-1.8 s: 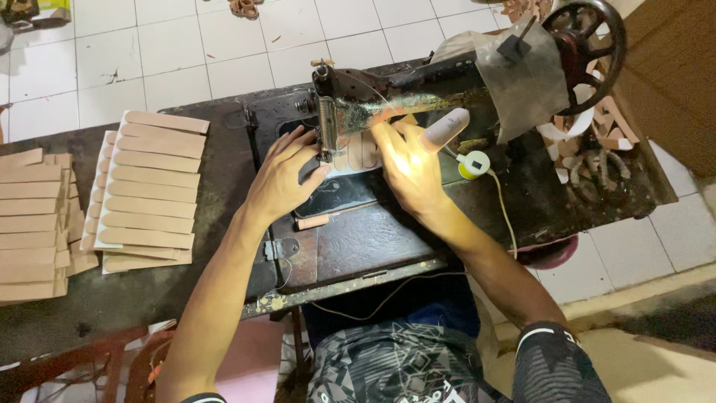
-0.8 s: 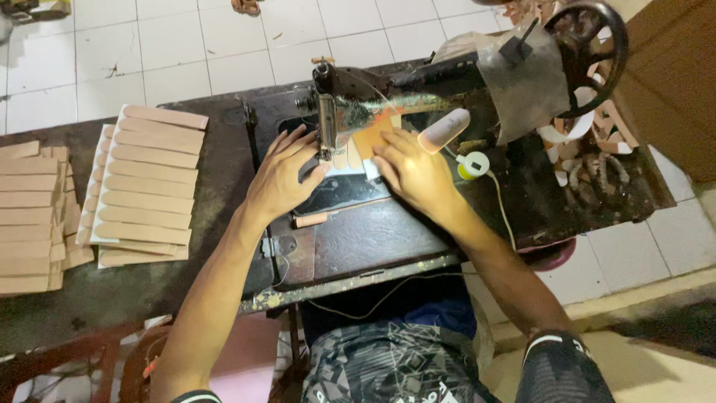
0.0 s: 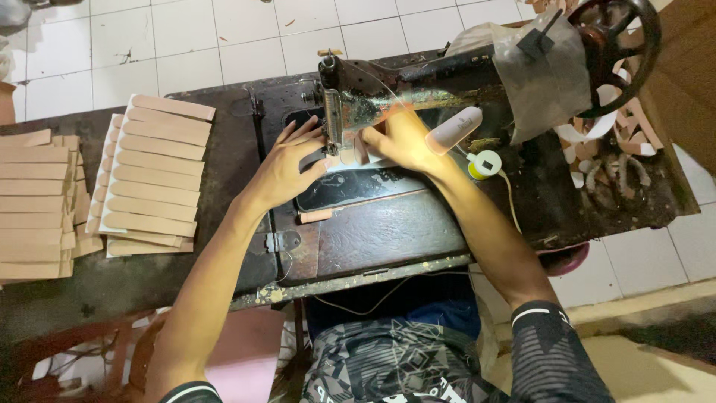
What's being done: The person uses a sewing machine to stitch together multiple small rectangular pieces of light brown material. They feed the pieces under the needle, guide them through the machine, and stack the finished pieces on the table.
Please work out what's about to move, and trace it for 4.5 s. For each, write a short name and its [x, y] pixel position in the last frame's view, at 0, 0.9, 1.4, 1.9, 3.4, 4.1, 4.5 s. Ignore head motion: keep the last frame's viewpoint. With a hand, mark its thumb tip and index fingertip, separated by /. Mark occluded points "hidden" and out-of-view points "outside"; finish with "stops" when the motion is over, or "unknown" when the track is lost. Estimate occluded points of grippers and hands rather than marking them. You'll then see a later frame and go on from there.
sheet of light brown strips on white backing: [352, 149] [349, 153] [349, 152] [348, 153] [290, 119] [280, 128] [275, 143]
left hand: [326, 164]/[333, 138] [326, 166]/[331, 141] [325, 166]/[328, 143] [326, 165]/[330, 143] [336, 185]/[320, 162] [309, 87]/[309, 66] [296, 130]/[291, 109]
right hand: [366, 135]/[369, 149] [371, 135]/[371, 144] [370, 135]/[378, 148] [368, 138]/[364, 142] [359, 139]/[385, 147] [356, 139]/[383, 154] [356, 138]/[385, 156]

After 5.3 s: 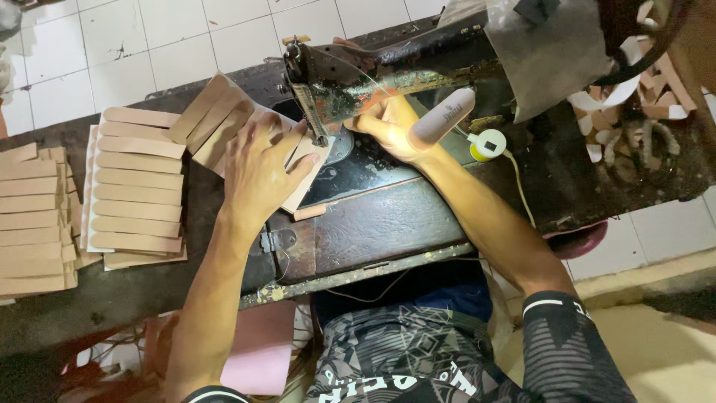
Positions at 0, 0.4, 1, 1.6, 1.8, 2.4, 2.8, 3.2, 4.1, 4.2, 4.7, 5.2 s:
sheet of light brown strips on white backing: [252, 140] [258, 138] [260, 143] [249, 146] [251, 152] [263, 180] [263, 180] [265, 184] [322, 215] [344, 213] [363, 203] [366, 199]
left hand: [314, 160]/[307, 125] [284, 132]/[236, 91] [215, 130]/[163, 92] [314, 167]/[313, 138] [315, 169]/[311, 137] [328, 168]/[309, 140] [327, 168]/[309, 140] [259, 161]/[216, 108] [326, 189]/[315, 163] [335, 195]/[320, 168] [346, 190]/[326, 164] [329, 174]/[319, 153]
right hand: [353, 122]/[374, 133] [356, 117]/[376, 126] [361, 117]/[374, 127] [362, 124]/[374, 129] [362, 128]/[357, 129] [354, 129]/[339, 115] [348, 129]/[340, 117] [356, 124]/[358, 130] [350, 124]/[380, 135] [348, 124]/[379, 137] [352, 126]/[357, 130] [353, 127]/[348, 130]

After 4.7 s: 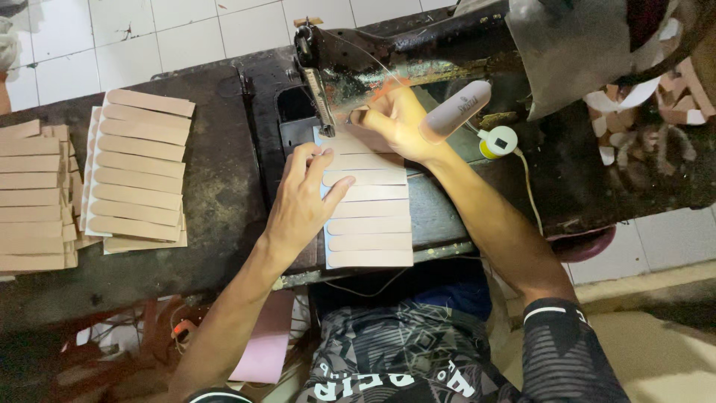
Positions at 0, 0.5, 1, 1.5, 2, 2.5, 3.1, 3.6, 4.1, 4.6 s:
sheet of light brown strips on white backing: [367, 196] [371, 193] [373, 187] [374, 185] [372, 182] [372, 179] [376, 175] [379, 174] [363, 127] [378, 113]
left hand: [350, 183]/[331, 155] [334, 165]/[325, 143] [337, 158]/[327, 142] [337, 157]/[328, 142] [331, 153]/[318, 137] [329, 148]/[317, 132] [333, 145]/[317, 129] [334, 143]/[318, 119] [325, 143]/[321, 118] [324, 143]/[325, 116]
right hand: [360, 117]/[364, 122] [360, 119]/[355, 121] [362, 108]/[348, 83] [368, 108]/[366, 110] [368, 114]/[384, 126] [366, 113]/[392, 126] [368, 113]/[384, 124] [370, 112]/[375, 122] [360, 128]/[378, 97] [393, 152]/[426, 112]

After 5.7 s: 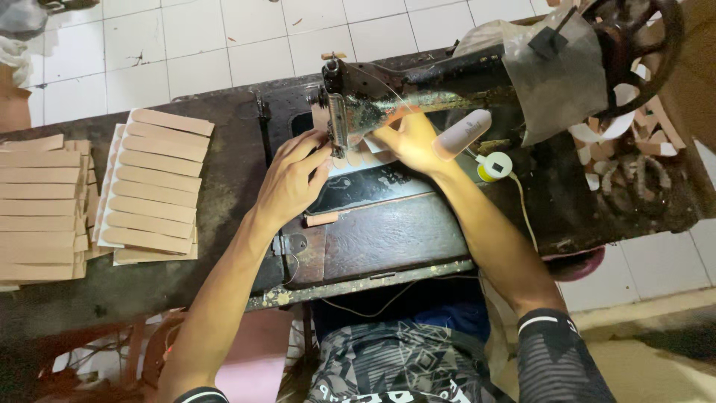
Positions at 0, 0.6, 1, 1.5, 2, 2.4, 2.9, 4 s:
left hand: [328, 163]/[331, 146] [339, 152]/[345, 138] [341, 154]/[346, 135] [334, 151]/[340, 139] [325, 159]/[332, 140] [326, 162]/[332, 142] [334, 150]/[341, 138] [338, 149]/[342, 141]
right hand: [374, 129]/[372, 133] [384, 116]/[388, 132] [379, 121]/[374, 130] [379, 114]/[376, 126] [378, 127]/[376, 138] [374, 129]/[377, 140] [377, 119]/[373, 133] [376, 122]/[369, 131]

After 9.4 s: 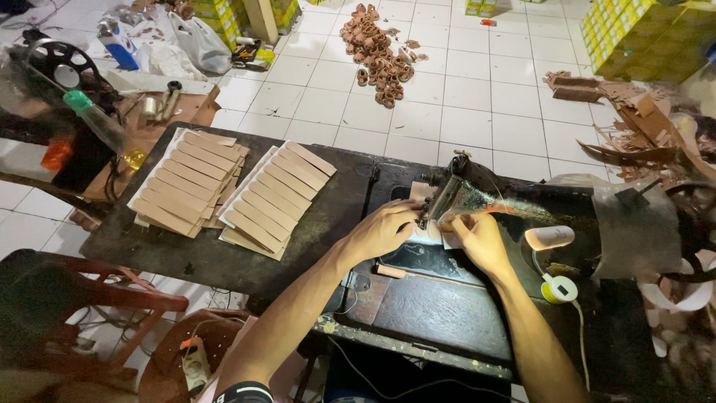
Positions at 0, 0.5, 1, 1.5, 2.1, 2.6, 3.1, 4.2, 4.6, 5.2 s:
sheet of light brown strips on white backing: [434, 228] [434, 228] [430, 227] [426, 230] [400, 201] [391, 204] [399, 197] [383, 212] [378, 221] [367, 216]
left hand: [416, 223]/[423, 217] [416, 223]/[422, 218] [406, 224]/[422, 215] [400, 230]/[415, 217] [402, 238]/[406, 218] [408, 249]/[400, 226] [404, 193]/[403, 172] [401, 239]/[406, 220] [391, 197]/[389, 172] [373, 182]/[359, 176]
right hand: [449, 216]/[442, 223] [450, 215]/[442, 220] [458, 210]/[454, 216] [453, 220]/[449, 226] [452, 223]/[444, 221] [452, 225]/[447, 229] [456, 216]/[452, 216] [453, 227]/[450, 227] [453, 226]/[446, 223] [451, 224]/[462, 236]

